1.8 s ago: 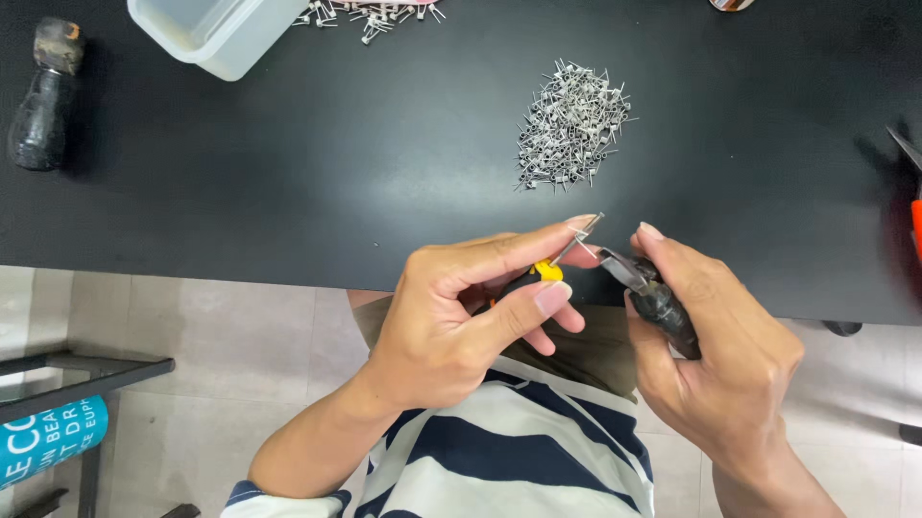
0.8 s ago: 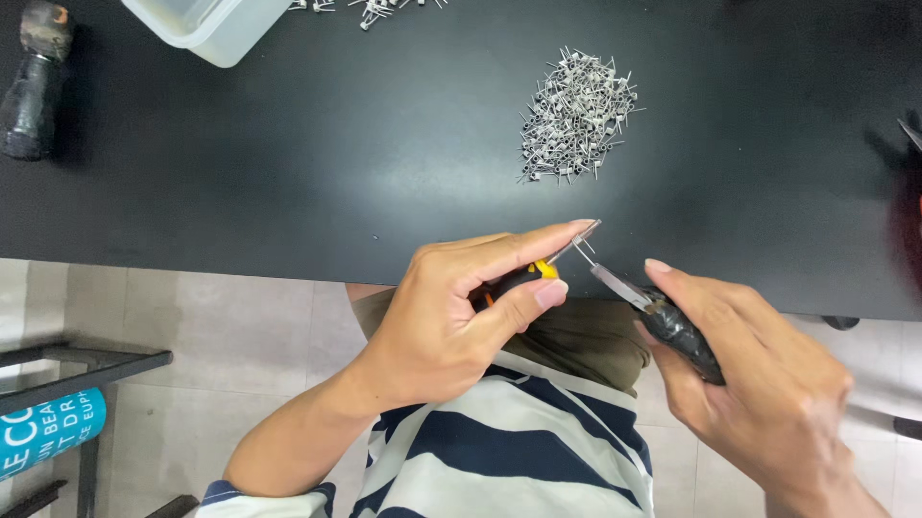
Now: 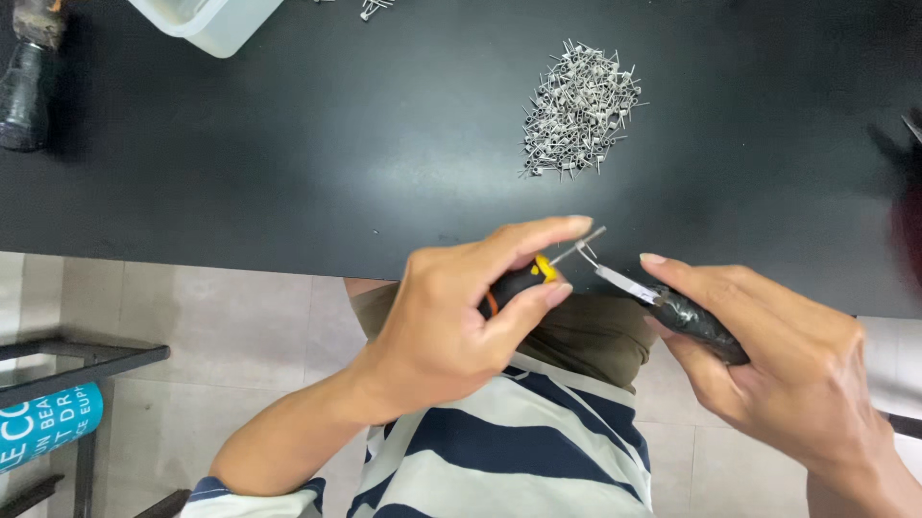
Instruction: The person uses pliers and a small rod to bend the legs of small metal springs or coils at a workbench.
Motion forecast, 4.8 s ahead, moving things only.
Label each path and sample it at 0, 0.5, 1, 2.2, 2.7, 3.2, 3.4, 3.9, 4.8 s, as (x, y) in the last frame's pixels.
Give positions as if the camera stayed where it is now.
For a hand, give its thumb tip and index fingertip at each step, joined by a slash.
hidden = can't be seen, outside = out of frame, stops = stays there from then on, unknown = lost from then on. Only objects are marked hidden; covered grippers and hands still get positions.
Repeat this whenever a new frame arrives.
pliers with black taped handles: (673, 309) (673, 314) (679, 318) (670, 324) (668, 327) (664, 345) (658, 352) (668, 357) (667, 393)
small black and yellow screwdriver: (542, 269) (543, 283) (549, 291) (526, 304) hidden hidden hidden hidden hidden
small metal coil with two legs: (582, 248) (587, 269) (595, 278) (567, 282) (565, 286) (563, 291) (563, 291) (550, 296) (545, 415)
left hand: (559, 292)/(582, 241) (562, 305)/(591, 267) (560, 305)/(594, 274) (552, 322)/(572, 293) (547, 295)/(557, 292) (542, 289)/(559, 293) (542, 287)/(558, 289) (533, 288)/(542, 282) (546, 399)/(543, 386)
right hand: (664, 311)/(650, 270) (671, 304)/(656, 277) (689, 295)/(661, 275) (666, 319)/(649, 277) (667, 320)/(648, 279) (670, 333)/(644, 295) (657, 348)/(640, 302) (676, 380)/(646, 301) (647, 364)/(597, 356)

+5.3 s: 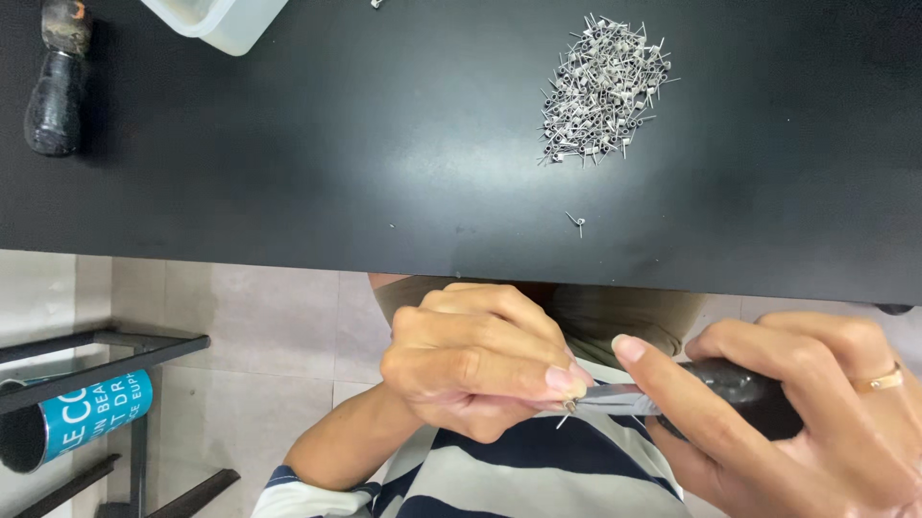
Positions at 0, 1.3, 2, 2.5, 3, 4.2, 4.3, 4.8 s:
pliers with black taped handles: (709, 391) (714, 402) (702, 401) (692, 407) (711, 402) (703, 393) (701, 396) (708, 399)
small black and yellow screwdriver: (555, 391) (529, 355) hidden hidden hidden hidden hidden hidden
small metal coil with two legs: (571, 407) (565, 418) (558, 414) (568, 426) (573, 421) (572, 408) (571, 414) (568, 417)
left hand: (564, 375)/(564, 383) (559, 396)/(552, 396) (557, 393)/(546, 395) (562, 410)/(556, 408) (572, 411)/(560, 401) (572, 387)/(565, 386) (571, 392)/(566, 389) (568, 404)/(556, 397)
right hand: (698, 361)/(629, 343) (676, 377)/(634, 357) (672, 367)/(622, 351) (661, 390)/(609, 375) (658, 378)/(622, 355) (683, 375)/(623, 342) (672, 381)/(621, 349) (673, 372)/(631, 355)

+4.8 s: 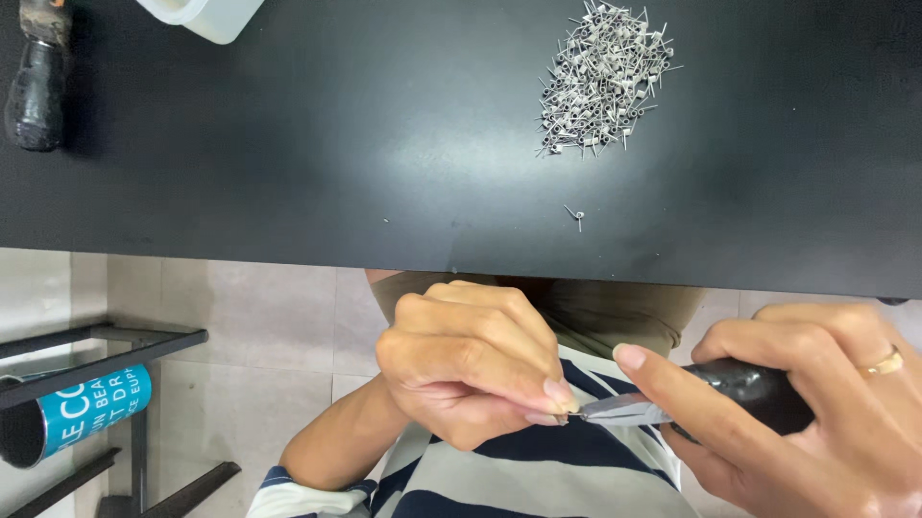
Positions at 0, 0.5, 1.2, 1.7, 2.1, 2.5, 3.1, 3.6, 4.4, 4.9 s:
pliers with black taped handles: (712, 397) (717, 360) (727, 299) (617, 353) (599, 348) (597, 353) (607, 356) (635, 386) (705, 329) (690, 329)
small black and yellow screwdriver: hidden hidden (579, 315) (557, 267) (554, 265) (553, 270) (544, 280) (541, 285) (555, 304) (429, 197)
small metal coil with two legs: (568, 416) (599, 370) (638, 313) (610, 267) (604, 264) (603, 262) (592, 281) (591, 288) (607, 312) (481, 193)
left hand: (568, 404)/(555, 397) (577, 402)/(568, 392) (578, 326)/(643, 315) (585, 291)/(602, 266) (579, 286)/(602, 260) (569, 273)/(597, 253) (562, 297)/(588, 277) (571, 303)/(585, 287) (570, 326)/(606, 304) (448, 219)/(482, 198)
right hand: (676, 369)/(632, 351) (660, 357)/(639, 319) (637, 325)/(685, 288) (608, 363)/(568, 313) (588, 354)/(537, 335) (598, 360)/(556, 338) (599, 368)/(556, 345) (620, 395)/(576, 363) (652, 342)/(665, 310) (658, 328)/(651, 306)

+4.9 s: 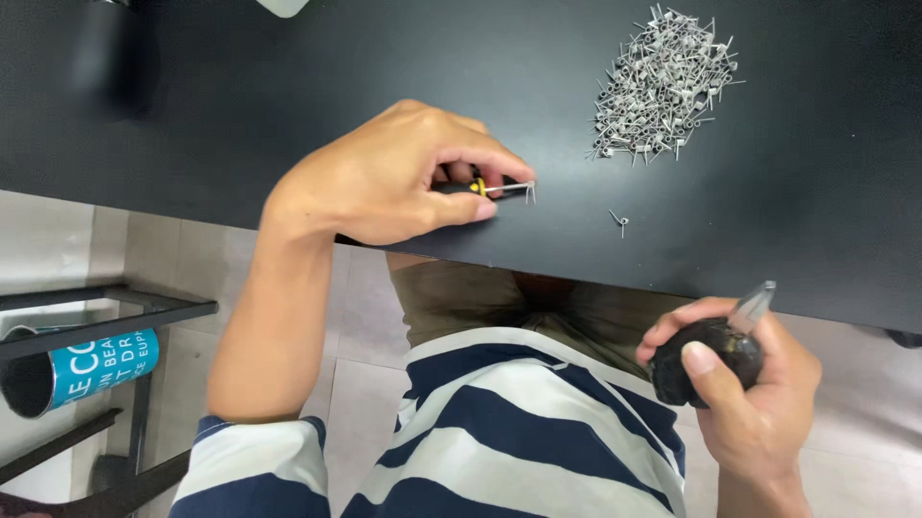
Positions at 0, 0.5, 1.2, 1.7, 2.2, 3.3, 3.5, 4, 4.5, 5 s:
pliers with black taped handles: (725, 347) (796, 342) (862, 331) (744, 290) (746, 299) (770, 366) (763, 378) (827, 380) (823, 390) (811, 385)
small black and yellow screwdriver: (477, 187) (463, 142) (506, 173) (633, 318) (632, 325) (616, 309) (615, 307) (564, 358) (579, 375) (580, 372)
small metal coil with two legs: (530, 189) (530, 180) (529, 198) hidden hidden hidden (657, 327) (653, 357) (669, 363) (652, 361)
left hand: (493, 211)/(529, 193) (488, 157)/(499, 128) (507, 193)/(547, 175) (628, 281)/(690, 303) (628, 289)/(703, 318) (660, 331)/(669, 301) (659, 334)/(668, 300) (631, 342)/(625, 338) (620, 342)/(639, 355) (623, 345)/(638, 353)
right hand: (692, 342)/(685, 319) (737, 344)/(735, 313) (825, 331)/(807, 291) (668, 302)/(688, 272) (654, 313)/(678, 285) (656, 339)/(706, 325) (659, 330)/(705, 325) (770, 388)/(779, 291) (814, 363)/(731, 343) (776, 363)/(722, 331)

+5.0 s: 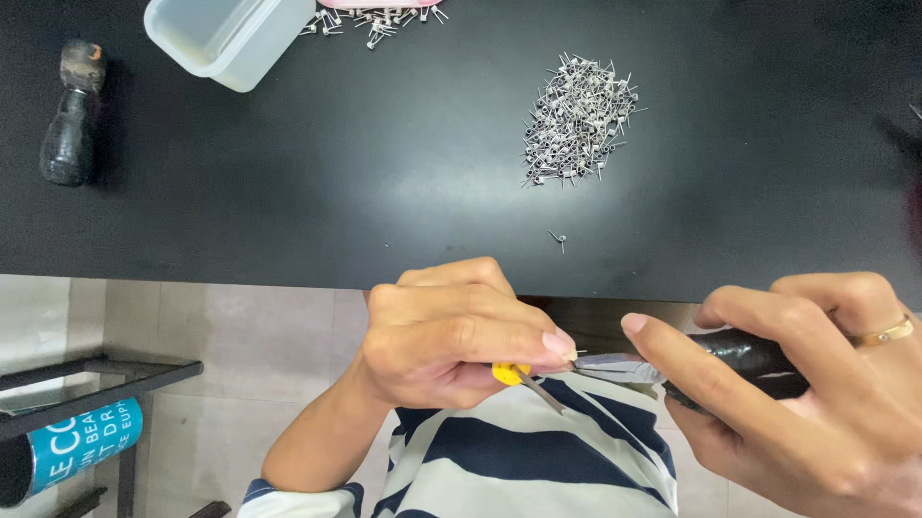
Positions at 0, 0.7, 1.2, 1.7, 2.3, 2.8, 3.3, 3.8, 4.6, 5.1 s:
pliers with black taped handles: (713, 361) (702, 358) (700, 355) (703, 358) (688, 383) (670, 343) (662, 338) (723, 317) (688, 320) (653, 316)
small black and yellow screwdriver: (510, 373) (510, 375) (506, 376) (503, 377) (540, 372) (561, 360) (564, 354) (556, 335) (551, 339) (546, 335)
small metal coil with two legs: (576, 357) (576, 362) (572, 363) (569, 363) hidden hidden hidden (632, 327) (614, 338) (587, 328)
left hand: (543, 345)/(555, 350) (551, 337)/(557, 352) (547, 338)/(555, 356) (543, 334)/(548, 354) (567, 349)/(583, 354) (592, 362)/(604, 350) (592, 371)/(602, 347) (561, 353)/(590, 316) (554, 356)/(590, 314) (545, 342)/(597, 312)
right hand: (686, 346)/(639, 325) (675, 350)/(633, 325) (666, 359)/(633, 324) (670, 354)/(637, 327) (628, 370)/(637, 339) (595, 361)/(609, 341) (591, 369)/(610, 337) (641, 322)/(670, 304) (616, 337)/(640, 313) (605, 339)/(610, 306)

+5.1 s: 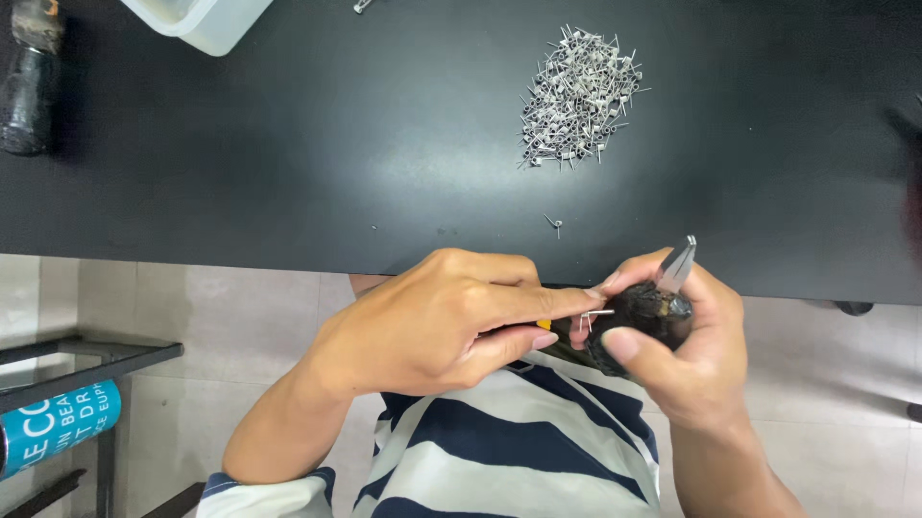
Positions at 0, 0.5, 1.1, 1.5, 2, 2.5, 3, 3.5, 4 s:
pliers with black taped handles: (657, 307) (670, 309) (688, 324) (777, 314) (766, 201) (789, 197) stops
small black and yellow screwdriver: (543, 324) (488, 274) (384, 206) (409, 180) (413, 167) (501, 246) (549, 330) (560, 363) (568, 358)
small metal coil with two legs: (586, 318) (525, 270) (448, 200) (448, 200) hidden hidden hidden hidden hidden
small metal coil with two legs: (556, 223) (556, 223) (556, 223) (556, 223) (556, 223) (581, 259) (617, 311) (634, 338) (619, 347)
left hand: (542, 331)/(597, 301) (501, 287)/(540, 256) (387, 228)/(423, 149) (449, 219)/(436, 164) (429, 184)/(424, 141) (511, 262)/(528, 233) (564, 344)/(591, 315) (577, 387)/(603, 357) (580, 384)/(612, 359)
right hand: (604, 329)/(609, 294) (631, 324)/(634, 286) (655, 324)/(654, 301) (752, 322)/(744, 279) (748, 201)/(762, 158) (553, 229)/(567, 221) (628, 300)/(648, 303) (620, 354)/(641, 356) (615, 357)/(632, 352)

